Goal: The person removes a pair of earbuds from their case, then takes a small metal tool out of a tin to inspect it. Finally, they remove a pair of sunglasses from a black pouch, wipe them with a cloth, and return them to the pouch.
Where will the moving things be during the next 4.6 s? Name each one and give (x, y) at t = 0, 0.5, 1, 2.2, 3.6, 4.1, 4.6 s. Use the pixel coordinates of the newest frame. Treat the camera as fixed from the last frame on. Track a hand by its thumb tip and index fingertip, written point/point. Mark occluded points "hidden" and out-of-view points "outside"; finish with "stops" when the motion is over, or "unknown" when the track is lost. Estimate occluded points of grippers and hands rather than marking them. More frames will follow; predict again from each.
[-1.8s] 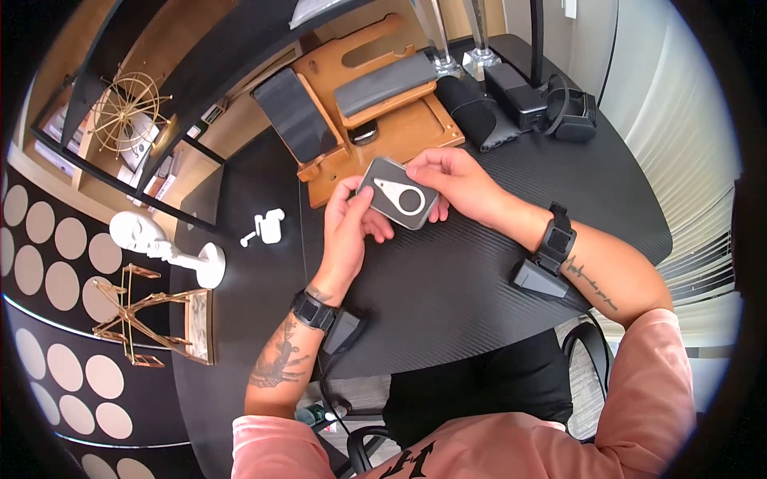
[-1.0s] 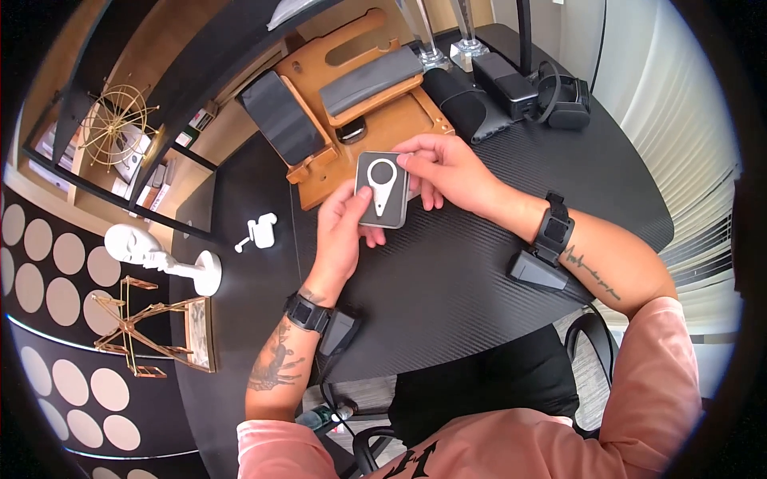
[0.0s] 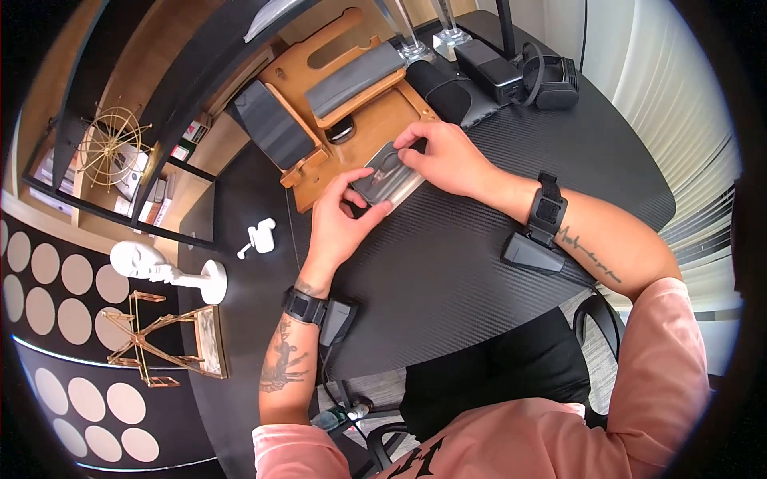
silver teardrop-shaped metal magnifier tool: (386, 169) (383, 176) (379, 182) (368, 158) (380, 183) (379, 182) (364, 181)
metal tin base with dark foam insert: (382, 174) (381, 180) (376, 187) (373, 163) (378, 186) (376, 187) (364, 188)
silver tin lid: (400, 187) (400, 187) (400, 187) (369, 195) (374, 207) (369, 207) (358, 203)
left hand: (385, 208)/(369, 174) (386, 214)/(365, 171) (383, 215)/(352, 161) (368, 204)/(345, 160) (378, 217)/(356, 173) (379, 214)/(351, 166) (350, 189)/(360, 167)
right hand: (404, 152)/(403, 146) (395, 165)/(396, 149) (399, 196)/(384, 162) (385, 167)/(381, 153) (400, 203)/(381, 170) (399, 204)/(374, 168) (391, 193)/(368, 160)

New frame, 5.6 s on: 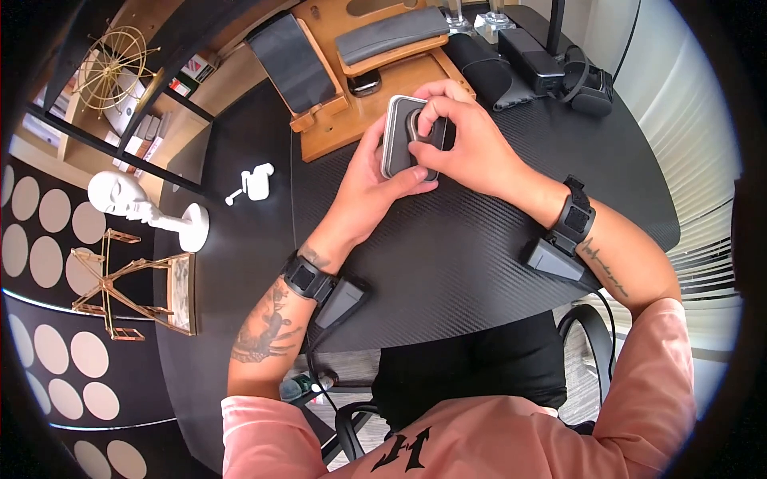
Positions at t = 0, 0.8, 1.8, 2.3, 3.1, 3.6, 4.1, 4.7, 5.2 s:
silver teardrop-shaped metal magnifier tool: (415, 129) (434, 94) (427, 68) hidden hidden hidden hidden hidden hidden
metal tin base with dark foam insert: (411, 139) (391, 130) (387, 129) (387, 136) (393, 133) (412, 155) hidden hidden hidden
left hand: (422, 168)/(405, 113) (390, 144)/(388, 115) (387, 143)/(385, 115) (393, 145)/(386, 110) (391, 152)/(385, 117) (397, 158)/(395, 122) (392, 162)/(386, 126) (389, 185)/(387, 148) (391, 182)/(391, 147)
right hand: (418, 148)/(430, 132) (432, 101)/(432, 69) (423, 103)/(409, 31) unknown

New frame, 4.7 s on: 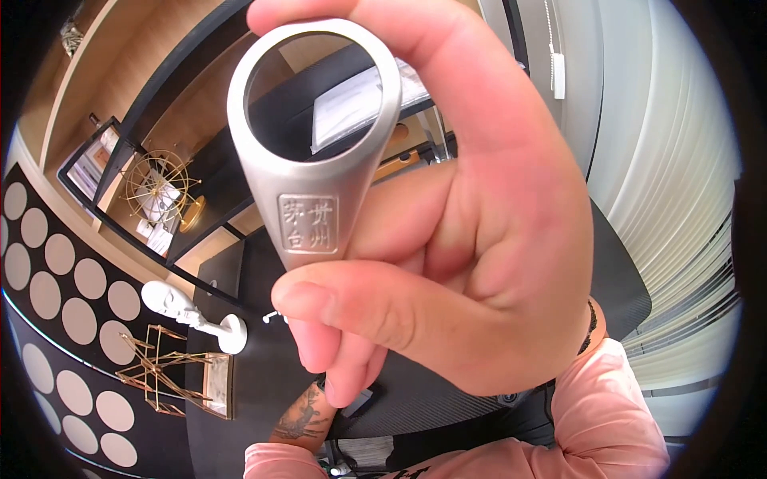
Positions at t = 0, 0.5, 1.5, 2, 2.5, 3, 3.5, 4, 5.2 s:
silver teardrop-shaped metal magnifier tool: (312, 150) (317, 144) (357, 113) (347, 124) (341, 125) (309, 125) (334, 113) (344, 107) (338, 115)
left hand: (393, 321)/(391, 292) (395, 319)/(394, 291) (397, 304)/(397, 277) stops
right hand: (468, 285)/(459, 43) (469, 219)/(460, 23) (367, 199)/(394, 13) (344, 186)/(384, 11) (345, 178)/(384, 11) (345, 178)/(391, 13) (362, 173)/(402, 13) (353, 156)/(401, 9) (342, 193)/(408, 29)

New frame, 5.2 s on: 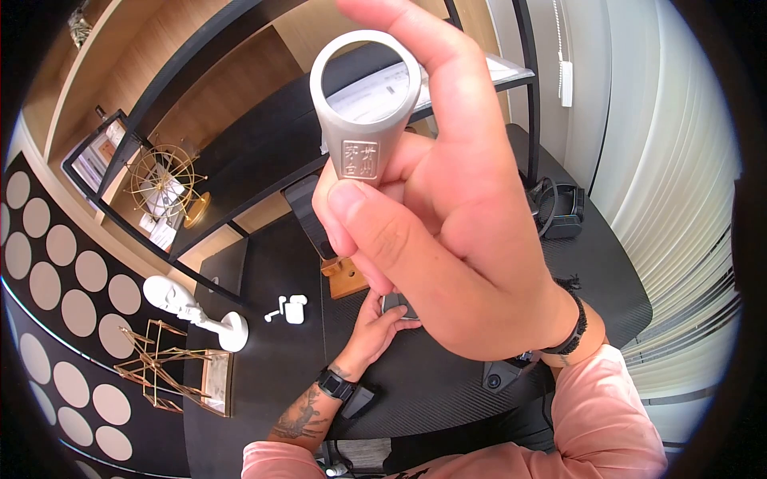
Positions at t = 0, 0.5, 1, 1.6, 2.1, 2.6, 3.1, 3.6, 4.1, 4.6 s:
silver teardrop-shaped metal magnifier tool: (363, 115) (359, 118) (328, 126) (332, 121) (331, 133) (358, 110) (333, 135) (305, 157) (303, 166) (298, 172)
metal tin base with dark foam insert: (399, 304) (403, 297) (401, 299) (404, 291) (405, 292) (406, 289) (408, 290) (408, 291) stops
right hand: (370, 193)/(431, 33) (380, 176)/(437, 30) (385, 178)/(446, 34) (309, 217)/(351, 9) (316, 231)/(347, 25) (350, 187)/(372, 30) (324, 208)/(361, 47) (302, 233)/(318, 80) (296, 237)/(318, 75) (301, 253)/(310, 84)

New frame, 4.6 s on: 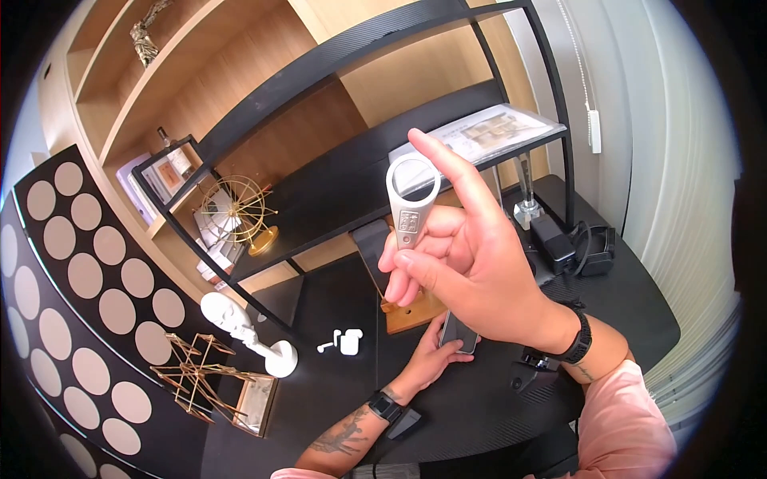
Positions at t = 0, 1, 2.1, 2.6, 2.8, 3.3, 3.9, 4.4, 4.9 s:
silver teardrop-shaped metal magnifier tool: (411, 201) (404, 215) (414, 209) (421, 206) (424, 204) (433, 209) (437, 192) (443, 197) (427, 196)
right hand: (410, 258)/(418, 142) (403, 274)/(408, 149) (416, 272)/(419, 136) unknown

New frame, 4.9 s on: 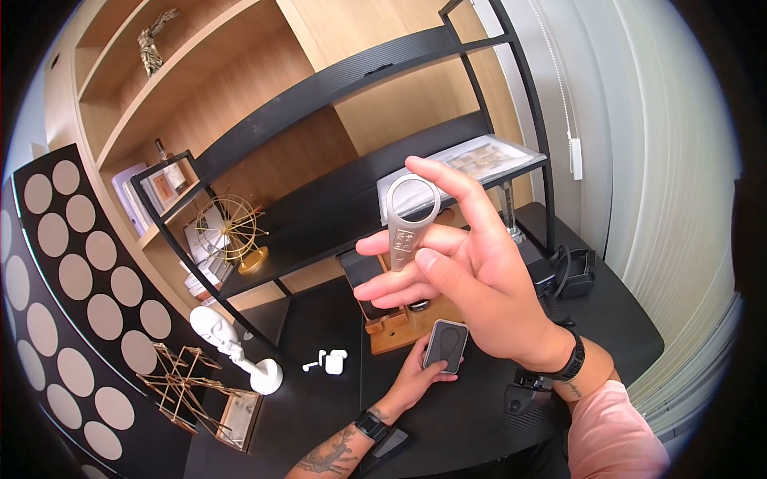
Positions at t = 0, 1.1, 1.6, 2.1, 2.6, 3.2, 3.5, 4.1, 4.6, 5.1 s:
silver teardrop-shaped metal magnifier tool: (409, 220) (407, 235) (405, 258) (398, 252) (373, 282) (388, 289) (373, 288) (375, 287) (401, 270) (395, 264)
right hand: (426, 254)/(417, 165) (391, 289)/(406, 180) (386, 277)/(383, 204) (397, 269)/(376, 216) (367, 312)/(358, 232) (392, 322)/(365, 233) (370, 324)/(364, 225) (373, 323)/(362, 223) (406, 278)/(390, 205) (383, 297)/(383, 211)

